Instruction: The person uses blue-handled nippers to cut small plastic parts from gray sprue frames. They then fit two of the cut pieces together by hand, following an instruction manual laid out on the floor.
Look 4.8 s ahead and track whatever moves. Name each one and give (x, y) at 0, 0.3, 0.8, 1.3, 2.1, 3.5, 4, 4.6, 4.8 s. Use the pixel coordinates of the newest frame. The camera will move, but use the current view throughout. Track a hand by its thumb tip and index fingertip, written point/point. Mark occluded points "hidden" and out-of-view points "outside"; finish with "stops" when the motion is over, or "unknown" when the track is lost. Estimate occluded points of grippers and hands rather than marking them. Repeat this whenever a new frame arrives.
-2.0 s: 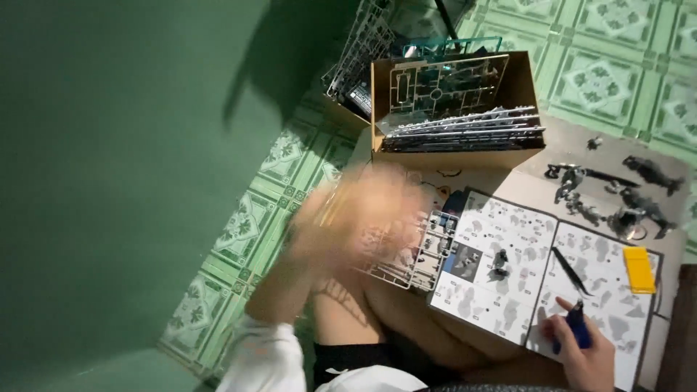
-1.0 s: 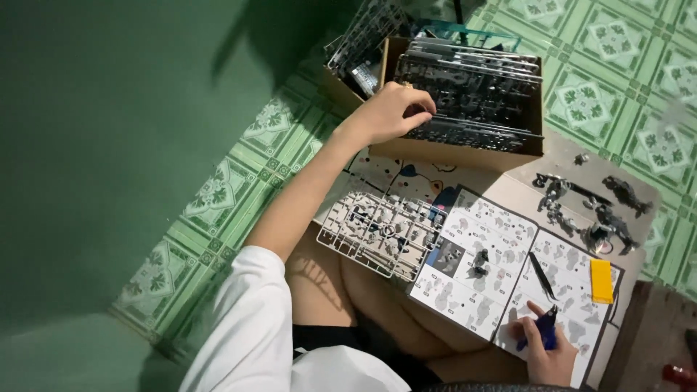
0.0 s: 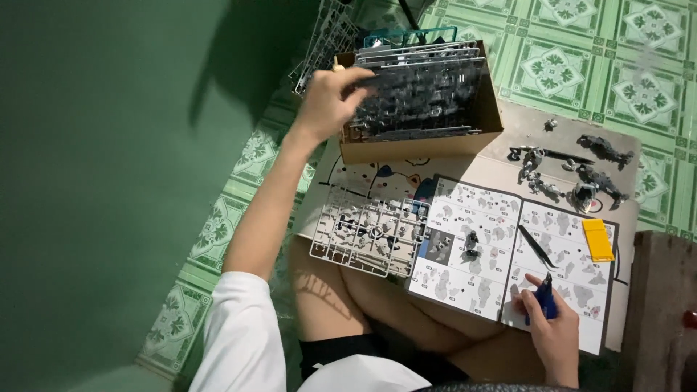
blue-handled nippers: (542, 299) (545, 298) (548, 297) (556, 380) outside (626, 389) (589, 367) (566, 359) (568, 359)
gray sprue frame: hidden (403, 56) (459, 251) (491, 330) (556, 326) (545, 326) (509, 312) (477, 303) (478, 306)
gray sprue frame: hidden (406, 50) (459, 241) (488, 315) (549, 303) (551, 295) stops
stack of dark sprue frames: (419, 93) (412, 132) stops
left hand: (370, 91)/(378, 77) (335, 53)/(338, 44) (407, 209)/(406, 212) (424, 302)/(422, 320) (485, 291)/(485, 261) (477, 309)/(490, 306) (437, 302)/(451, 298) (404, 294)/(418, 289) (405, 297)/(416, 292)
right hand: (526, 292)/(527, 279) (528, 292)/(527, 280) (549, 304)/(538, 278) (553, 365)/(542, 346) (616, 381)/(613, 385) outside/(618, 367) (595, 375)/(577, 350) (562, 364)/(549, 338) (559, 363)/(546, 339)

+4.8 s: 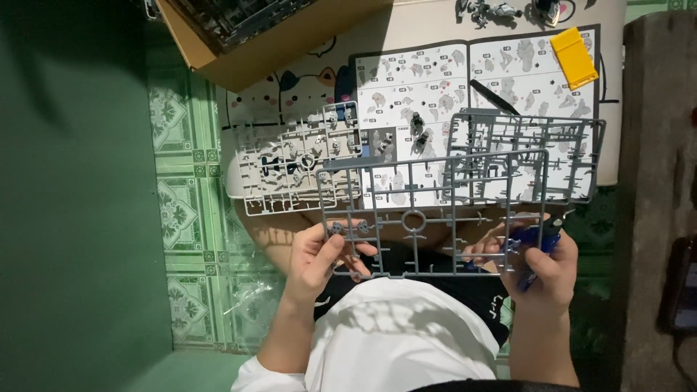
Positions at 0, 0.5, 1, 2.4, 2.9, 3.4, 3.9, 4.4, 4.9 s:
blue-handled nippers: (538, 242) (518, 244) (493, 268) hidden hidden hidden (456, 294) (448, 302) (479, 281)
gray sprue frame: (427, 217) (411, 269) (418, 307) (454, 332) (448, 328) (458, 323) (404, 336) (385, 336) (383, 301)
left hand: (341, 240)/(358, 225) (353, 221)/(366, 196) (410, 258)/(420, 252) (426, 279)/(441, 256) (426, 280)/(441, 257) (427, 279)/(439, 251) (410, 280)/(444, 265) (408, 275)/(448, 274) (411, 245)/(438, 248)
right hand: (528, 250)/(512, 225) (510, 258)/(489, 244) (488, 269)/(458, 280) (437, 283)/(434, 288) (440, 286)/(437, 293) (442, 279)/(446, 287) (432, 295)/(430, 292) (428, 307)/(432, 300) (461, 288)/(471, 268)

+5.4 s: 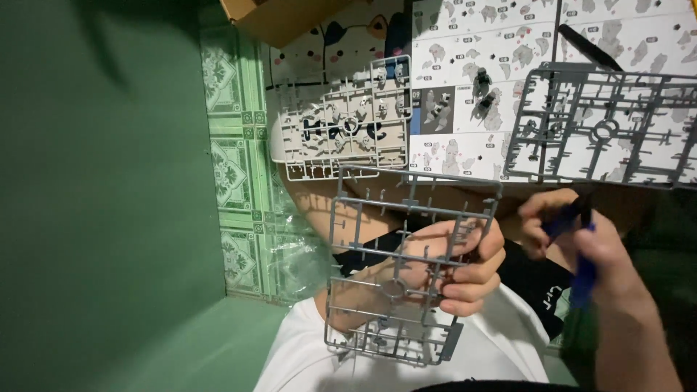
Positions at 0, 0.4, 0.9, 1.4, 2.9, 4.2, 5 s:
blue-handled nippers: (577, 234) (584, 264) (536, 263) (543, 261) (577, 245) (572, 252) (572, 256)
gray sprue frame: (405, 267) (406, 278) (405, 285) (412, 286) (409, 279) (404, 267) (401, 263)
left hand: (477, 241)/(482, 255) (490, 251)/(494, 265) (484, 237)/(487, 265) (470, 229)/(492, 234) (515, 229)/(490, 298) (508, 202)/(495, 271) (496, 180)/(487, 305)
right hand: (571, 234)/(531, 211) (576, 275)/(587, 211) (540, 287)/(536, 217) (541, 283)/(536, 214) (575, 270)/(567, 188) (562, 269)/(568, 188) (564, 279)/(571, 195)

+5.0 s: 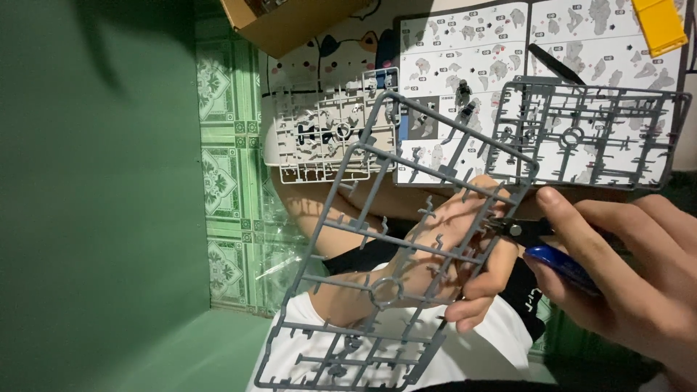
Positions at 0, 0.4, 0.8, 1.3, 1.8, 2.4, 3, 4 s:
blue-handled nippers: (547, 246) (550, 247) (548, 247) (591, 227) (548, 204) (657, 192) (619, 190) (663, 213)
gray sprue frame: (394, 256) (398, 257) (400, 259) (415, 262) (514, 213) (593, 215) (560, 219) (334, 147)
left hand: (479, 180)/(473, 290) (480, 180)/(476, 286) (481, 184)/(478, 288) (480, 173)/(454, 244) (466, 148)/(468, 155) (435, 99)/(429, 103) (419, 98)/(421, 96) (245, 130)/(257, 128)
right hand: (540, 268)/(543, 191) (541, 267)/(547, 192) (542, 268)/(545, 197) (556, 245)/(571, 176) (582, 209)/(518, 176) (653, 203)/(631, 165) (617, 206)/(595, 172) (629, 200)/(646, 186)

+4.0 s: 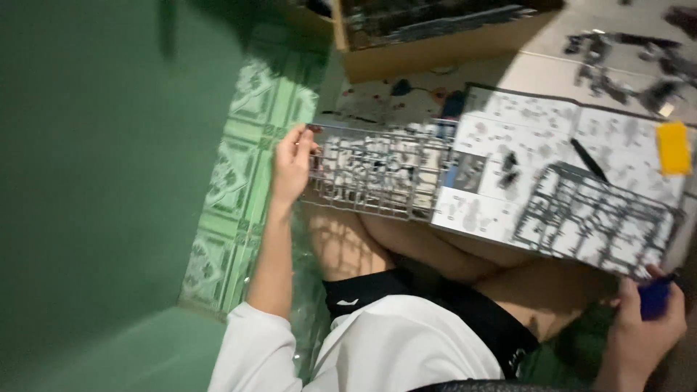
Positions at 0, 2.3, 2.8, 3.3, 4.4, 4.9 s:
blue-handled nippers: (655, 295) (640, 297) (658, 291) (687, 245) (575, 305) (586, 284)
gray sprue frame: (376, 171) (384, 159) stops
gray sprue frame: (594, 220) (594, 220) (594, 220) (598, 215) (615, 196) (655, 199)
right hand: (627, 279)/(643, 270) (630, 277)/(643, 279) (639, 272)/(651, 267) (669, 241)/(696, 235) (548, 296)/(578, 258) (568, 306)/(587, 242)

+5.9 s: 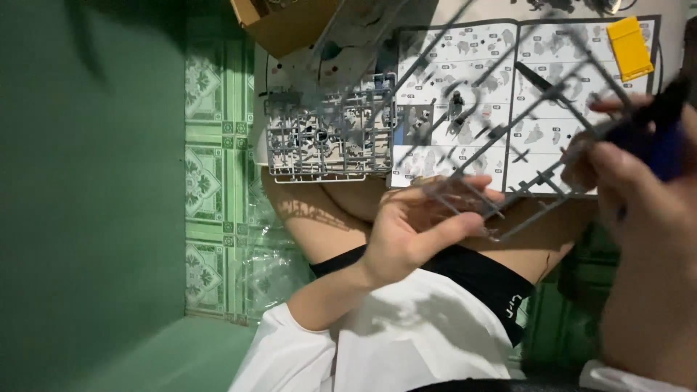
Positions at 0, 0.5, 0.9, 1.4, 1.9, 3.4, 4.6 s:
blue-handled nippers: (648, 136) (547, 209) (526, 223) (523, 224) (524, 225) (512, 212) (510, 201)
gray sprue frame: (463, 109) (370, 153) (385, 174) (386, 190) (386, 192) (389, 178) (391, 168)
left hand: (472, 224)/(486, 183) (447, 195)/(457, 168) (469, 210)/(472, 179) (474, 211)/(470, 190) (473, 210)/(472, 190) (468, 195)/(472, 172) (466, 182)/(467, 162)
right hand: (599, 150)/(626, 103) (530, 223)/(571, 152) (500, 226)/(543, 179) (500, 229)/(538, 179) (501, 227)/(537, 178) (492, 214)/(520, 175) (488, 201)/(516, 157)

